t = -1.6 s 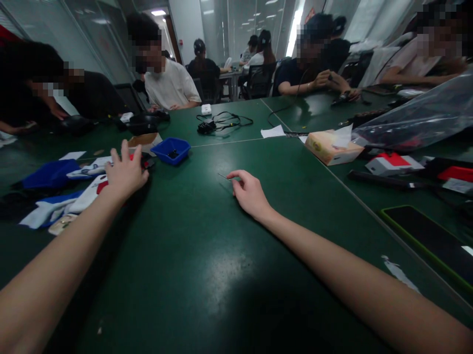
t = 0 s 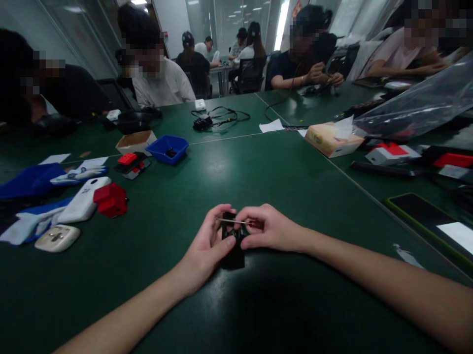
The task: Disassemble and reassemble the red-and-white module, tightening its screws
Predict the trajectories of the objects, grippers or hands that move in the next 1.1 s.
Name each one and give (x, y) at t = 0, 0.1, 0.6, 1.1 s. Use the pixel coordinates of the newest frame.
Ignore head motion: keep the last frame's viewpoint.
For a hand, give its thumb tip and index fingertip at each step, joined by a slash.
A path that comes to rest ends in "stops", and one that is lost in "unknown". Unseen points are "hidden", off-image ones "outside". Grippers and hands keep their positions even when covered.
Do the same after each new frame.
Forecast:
screwdriver with clear handle: (241, 223) (244, 235) (242, 239) (238, 219)
black plastic mounting frame: (233, 242) (235, 246) (243, 253) (243, 253)
red module: (111, 200) (111, 200) (112, 198) (130, 195)
left hand: (234, 236)/(229, 209) (235, 245)/(235, 216) (131, 209)/(125, 180) (151, 216)/(145, 174)
right hand: (237, 243)/(237, 232) (236, 247)/(245, 246) (238, 245)/(248, 250) (239, 220)/(245, 229)

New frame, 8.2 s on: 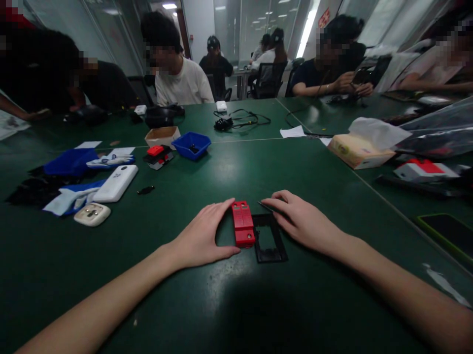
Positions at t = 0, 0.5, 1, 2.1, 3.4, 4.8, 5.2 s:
black plastic mounting frame: (269, 238) (269, 238) (275, 205) (250, 223) (254, 238) (257, 236) (259, 236)
red module: (243, 223) (242, 222) (242, 222) (253, 230) (252, 235) (258, 235) (259, 234)
small black clamp bracket: (146, 190) (146, 190) (146, 190) (146, 190) (146, 190) (146, 190) (226, 228)
left hand: (238, 248)/(237, 196) (159, 184)/(149, 176) (224, 231)/(220, 196) (253, 257)/(243, 193) (241, 249)/(247, 221) (223, 245)/(228, 211) (222, 227)/(222, 226)
right hand: (275, 211)/(260, 202) (273, 215)/(271, 220) (283, 188)/(277, 191) (247, 246)/(246, 214) (254, 270)/(246, 210) (262, 281)/(252, 206) (260, 272)/(249, 209)

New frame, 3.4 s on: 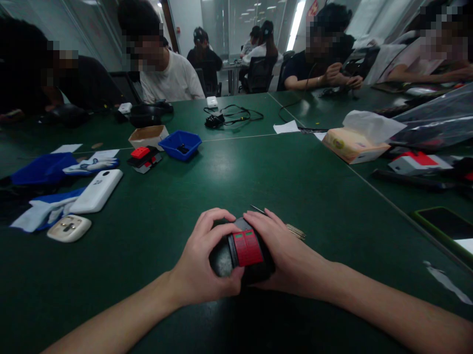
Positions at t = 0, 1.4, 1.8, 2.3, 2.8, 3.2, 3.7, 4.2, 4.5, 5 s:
small black clamp bracket: (133, 199) (133, 199) (221, 235) (224, 233) (238, 247) (240, 252) (241, 253) (243, 248) stops
left hand: (237, 265)/(241, 233) (217, 258)/(222, 220) (216, 239)/(215, 236) (221, 228)/(216, 231) (236, 242)/(228, 248) (236, 247)/(234, 251) (234, 258)/(237, 255) stops
right hand: (251, 285)/(241, 220) (261, 299)/(247, 216) (259, 288)/(243, 219) (252, 298)/(243, 221) (263, 255)/(250, 250) (269, 254)/(254, 248) (268, 250)/(253, 247) (268, 246)/(256, 245) (269, 248)/(258, 249) (271, 249)/(256, 248)

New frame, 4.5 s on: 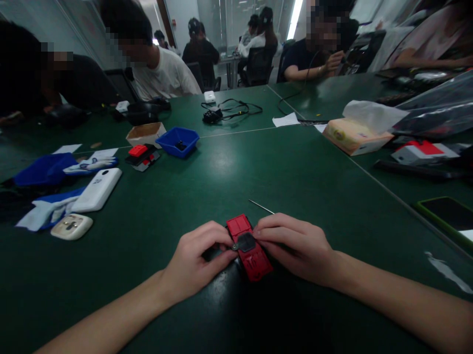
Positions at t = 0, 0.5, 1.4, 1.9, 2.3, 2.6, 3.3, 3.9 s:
black plastic mounting frame: (246, 251) (246, 251) (246, 251) (242, 253) (241, 253) (237, 248) (228, 239) (231, 243)
red module: (249, 248) (249, 248) (249, 248) (247, 255) (246, 254) (243, 252) (228, 247) (236, 249)
small black clamp bracket: (245, 242) (245, 240) (244, 242) (245, 252) (243, 254) (243, 258) (230, 252) (241, 257)
left hand: (235, 252)/(237, 248) (233, 251)/(236, 249) (231, 252)/(231, 231) (238, 259)/(238, 225) (239, 261)/(239, 223) (241, 266)/(234, 213) (237, 254)/(235, 226) (250, 266)/(243, 228)
right hand: (267, 242)/(255, 242) (268, 242)/(253, 241) (271, 247)/(254, 245) (266, 257)/(253, 255) (259, 275)/(242, 250) (255, 274)/(247, 257) (254, 266)/(247, 227) (258, 260)/(250, 256)

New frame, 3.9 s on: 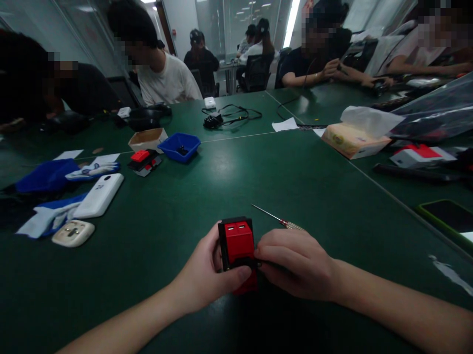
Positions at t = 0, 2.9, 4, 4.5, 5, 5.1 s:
screwdriver with clear handle: (281, 220) (281, 261) (267, 256) (267, 259) (267, 263) (290, 267)
black plastic mounting frame: (236, 248) (216, 224) (216, 226) stops
red module: (241, 255) (221, 228) (221, 231) stops
small black clamp bracket: (245, 263) (224, 233) (224, 234) (223, 235) (224, 236) (226, 238)
left hand: (255, 272)/(247, 233) (233, 235)/(223, 216) (233, 236)/(222, 217) (233, 236)/(223, 216) (232, 239)/(223, 219) (233, 240)/(225, 219)
right hand: (264, 266)/(255, 261) (305, 294)/(296, 307) (294, 305)/(284, 315) unknown

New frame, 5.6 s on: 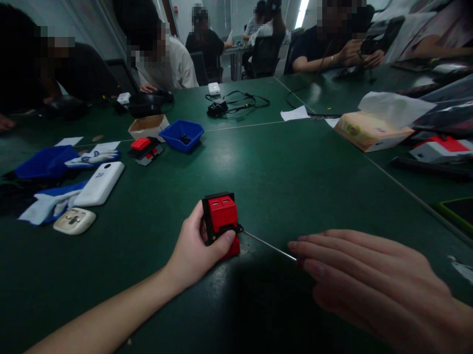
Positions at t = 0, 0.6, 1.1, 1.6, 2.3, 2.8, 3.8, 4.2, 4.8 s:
screwdriver with clear handle: (296, 260) (294, 261) (284, 294) (281, 297) (282, 296) (275, 273) (277, 266) (256, 264) (281, 274)
small black clamp bracket: (228, 229) (227, 229) (236, 234) (239, 241) (238, 236) (235, 226) (235, 228) stops
left hand: (238, 232)/(227, 209) (237, 231)/(226, 209) (243, 236)/(231, 206) (247, 244)/(233, 206) (246, 240)/(233, 206) (242, 228)/(231, 203) (243, 231)/(232, 205) stops
right hand: (312, 283)/(296, 278) (315, 282)/(304, 287) (302, 308)/(296, 326) (297, 309)/(273, 312) (294, 302)/(287, 313) (295, 307)/(277, 284) (301, 301)/(279, 272) (290, 315)/(274, 297) (301, 315)/(286, 285)

